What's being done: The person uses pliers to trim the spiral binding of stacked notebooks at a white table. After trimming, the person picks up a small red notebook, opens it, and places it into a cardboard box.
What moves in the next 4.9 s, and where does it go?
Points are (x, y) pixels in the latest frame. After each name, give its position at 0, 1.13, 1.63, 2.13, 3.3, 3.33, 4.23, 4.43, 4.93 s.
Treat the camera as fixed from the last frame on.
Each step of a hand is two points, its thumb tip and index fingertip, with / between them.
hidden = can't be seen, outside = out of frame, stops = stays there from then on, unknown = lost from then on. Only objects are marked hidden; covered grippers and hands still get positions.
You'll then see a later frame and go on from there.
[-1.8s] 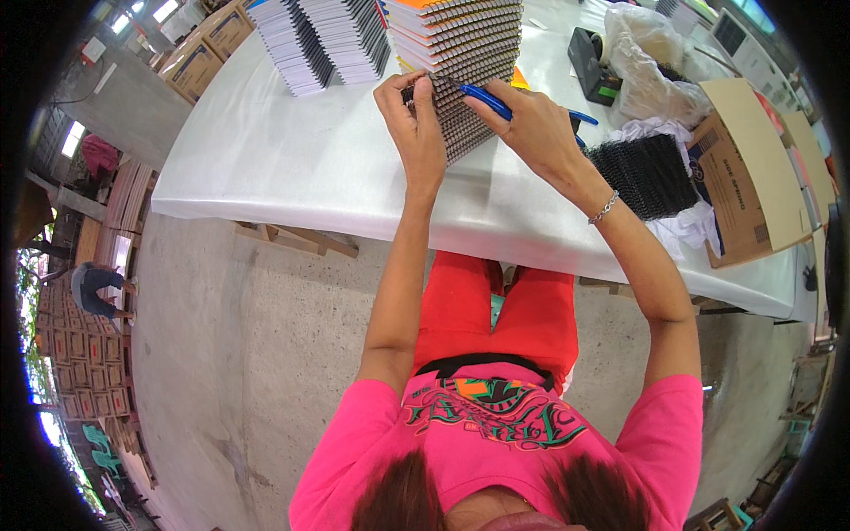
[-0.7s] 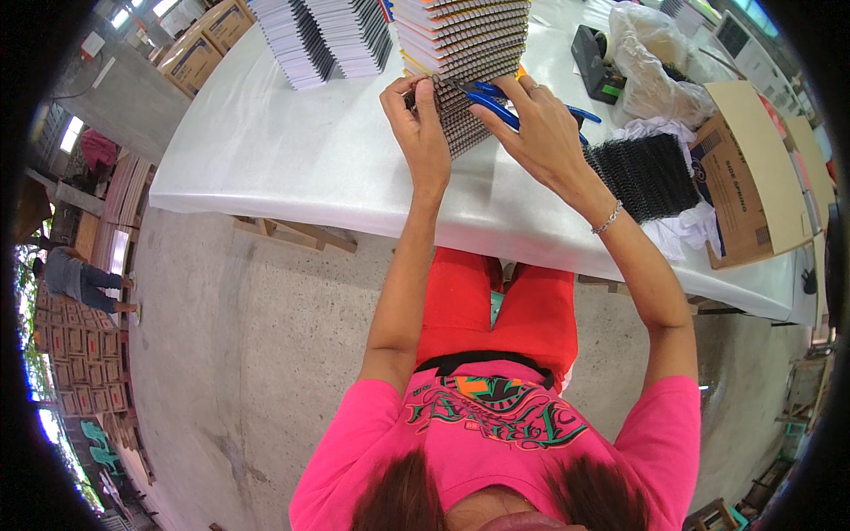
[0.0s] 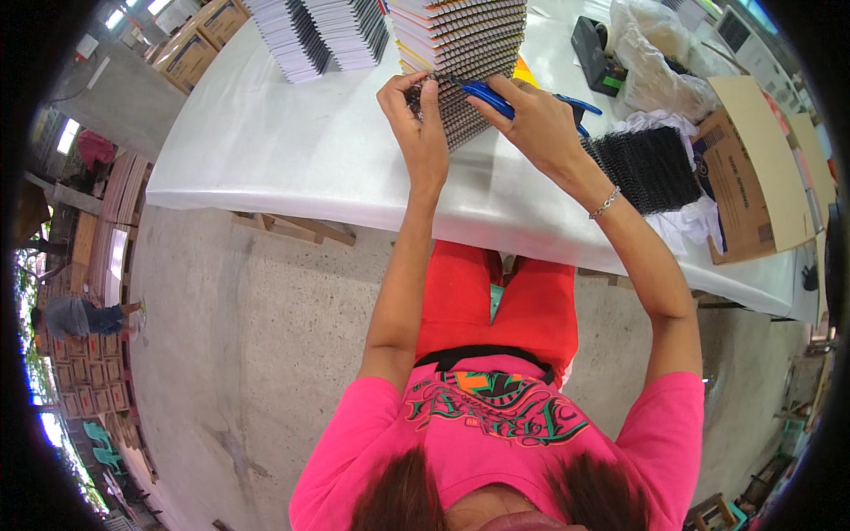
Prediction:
blue-handled cutting pliers: (479, 92) (478, 97) (485, 104) (489, 105) (488, 110) (487, 110) (478, 114) (475, 110) (484, 116)
bunch of black spiral coil offcuts: (413, 97) (416, 104) (417, 110) (411, 109) (397, 114) (399, 114) (408, 116) (411, 114) (402, 118)
left hand: (429, 84)/(423, 77) (431, 89)/(425, 84) (431, 97)/(424, 88) (426, 98)/(421, 89) (403, 100)/(400, 89) (407, 101)/(402, 90) (423, 103)/(420, 96) (426, 102)/(419, 95) (415, 105)/(405, 94)
right hand: (471, 105)/(493, 89) (470, 112)/(488, 96) (476, 120)/(493, 90) (477, 123)/(495, 91) (476, 120)/(496, 95) (476, 121)/(496, 95) (472, 125)/(491, 93) (466, 117)/(487, 88) (474, 126)/(492, 98)

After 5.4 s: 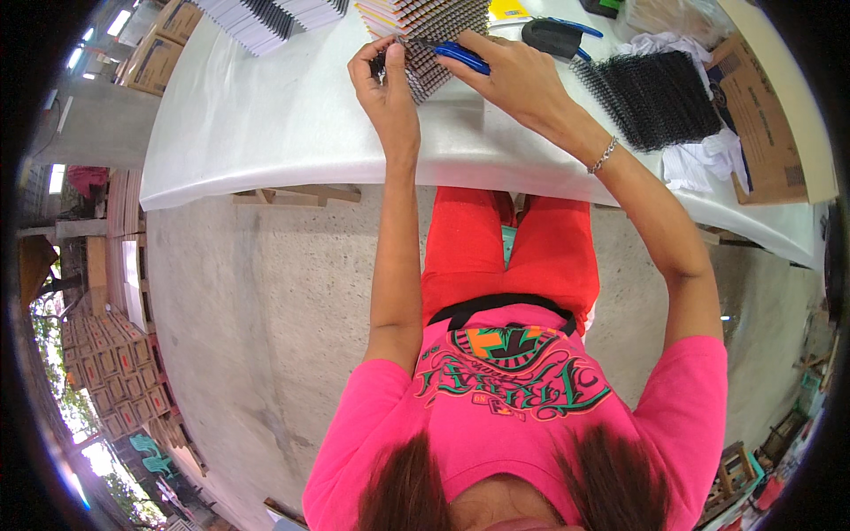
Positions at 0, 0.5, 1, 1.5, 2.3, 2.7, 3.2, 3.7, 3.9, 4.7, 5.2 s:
blue-handled cutting pliers: (453, 53) (452, 54) (461, 61) (454, 61) (451, 66) (461, 67) (462, 68) (455, 73) stops
bunch of black spiral coil offcuts: (379, 64) (386, 66) (379, 74) (387, 74) (388, 79) (380, 84) (391, 84) (390, 84) (391, 84) (395, 86) (398, 87)
left hand: (392, 49)/(384, 41) (407, 51)/(394, 43) (392, 56)/(383, 50) (408, 59)/(399, 53) (406, 65)/(398, 62) (391, 66)/(381, 59) (411, 70)/(399, 65) (408, 70)/(402, 67) (407, 70)/(402, 66) (417, 75)/(405, 69) (418, 76)/(406, 67)
right hand: (443, 69)/(462, 46) (443, 70)/(460, 36) (452, 77)/(467, 42) (446, 76)/(461, 54) (441, 83)/(459, 58) (453, 84)/(470, 50) (449, 86)/(465, 50) (446, 86)/(462, 66) (446, 88)/(465, 67) (446, 91)/(461, 59) (447, 93)/(464, 60)

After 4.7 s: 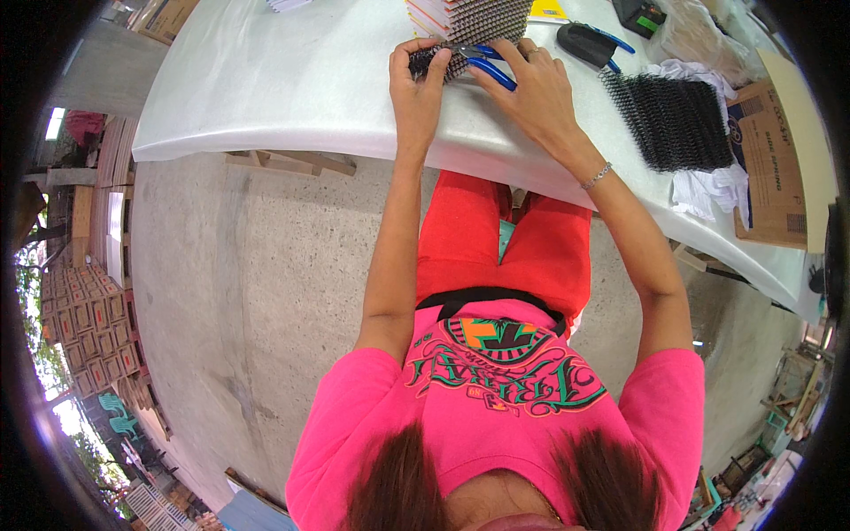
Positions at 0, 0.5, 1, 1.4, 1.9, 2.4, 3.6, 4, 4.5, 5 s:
blue-handled cutting pliers: (483, 60) (487, 61) (492, 67) (487, 68) (501, 77) (483, 72) (491, 78) (490, 80) stops
bunch of black spiral coil offcuts: (420, 62) (422, 63) (419, 64) (415, 65) (411, 66) (426, 71) (429, 73) (435, 73) (431, 73) (429, 74)
left hand: (445, 55)/(433, 47) (446, 55)/(434, 45) (442, 53)/(436, 49) (434, 49)/(434, 49) (428, 49)/(423, 46) (448, 67)/(436, 53) (443, 68)/(433, 57) (449, 74)/(438, 56) (445, 73)/(434, 60) (448, 76)/(442, 64)
right hand: (473, 76)/(493, 47) (473, 78)/(495, 49) (479, 78)/(500, 62) (474, 84)/(496, 56) (483, 84)/(502, 68) (474, 85)/(492, 58) (477, 88)/(500, 77) (478, 92)/(498, 69) (478, 88)/(500, 79) (477, 92)/(497, 73)

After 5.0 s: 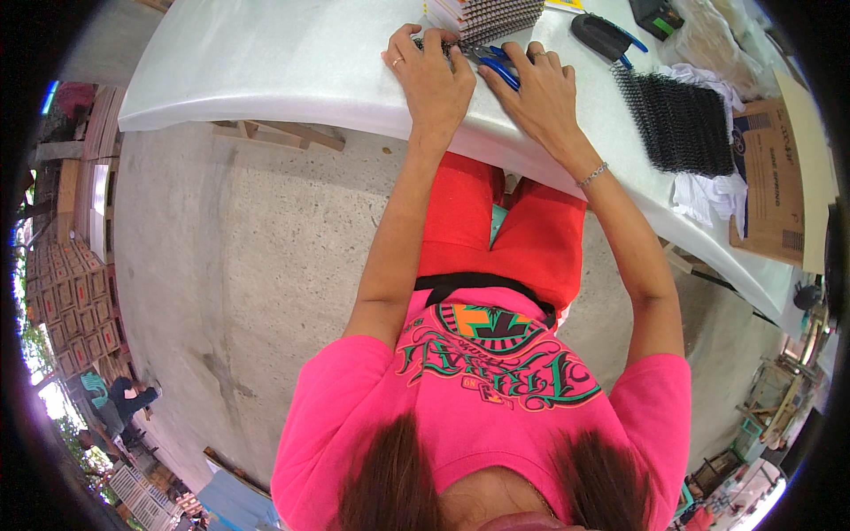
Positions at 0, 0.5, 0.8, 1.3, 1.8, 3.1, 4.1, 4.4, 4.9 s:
blue-handled cutting pliers: (493, 61) (500, 65) (493, 64) (492, 63) (491, 65) (570, 78) (581, 72) stops
bunch of black spiral coil offcuts: (434, 48) (430, 45) (435, 46) (436, 47) (437, 49) (415, 54) (586, 104) hidden hidden
left hand: (454, 52)/(449, 39) (451, 50)/(439, 42) (450, 50)/(439, 41) (451, 51)/(439, 42) (449, 49)/(436, 41) (435, 53)/(421, 43) (566, 120)/(563, 84) (529, 90)/(526, 75) (510, 83)/(507, 75)
right hand: (483, 71)/(506, 54) (489, 75)/(512, 62) (485, 76)/(507, 57) (485, 77)/(508, 56) (483, 76)/(505, 57) (554, 88)/(563, 69) (613, 82)/(595, 55) unknown

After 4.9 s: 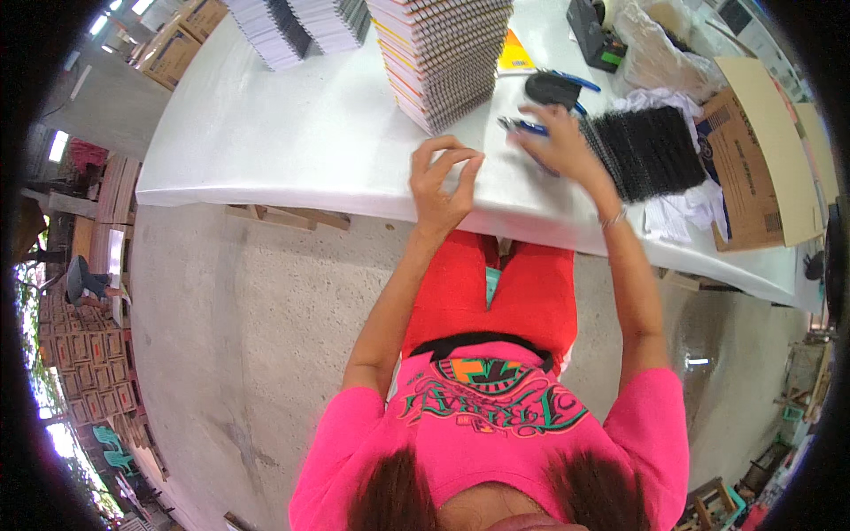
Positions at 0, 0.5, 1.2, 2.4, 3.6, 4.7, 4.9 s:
blue-handled cutting pliers: (531, 134) (543, 54) (440, 3) (449, 28) (449, 48) (446, 56) (445, 68)
left hand: (474, 159)/(470, 152) outside outside outside stops
right hand: (515, 132)/(521, 105) (514, 75)/(540, 49) (404, 48)/outside (422, 65)/(471, 19) (425, 75)/(472, 39) (427, 81)/(472, 43) (451, 59)/(440, 80)

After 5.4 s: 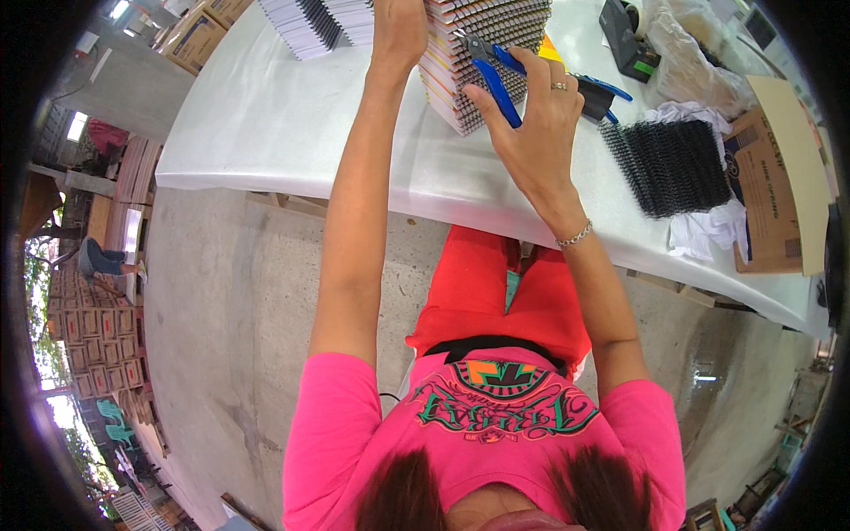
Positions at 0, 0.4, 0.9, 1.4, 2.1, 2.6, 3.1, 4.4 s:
blue-handled cutting pliers: (494, 68) (495, 74) (494, 73) (495, 77) (494, 78) (498, 84) (497, 92) (501, 97)
right hand: (468, 93)/(513, 53) (472, 86)/(497, 64) (467, 96)/(508, 58) (469, 93)/(498, 67) (472, 97)/(502, 67) (474, 106)/(512, 69) (480, 97)/(493, 91) (474, 112)/(505, 90)

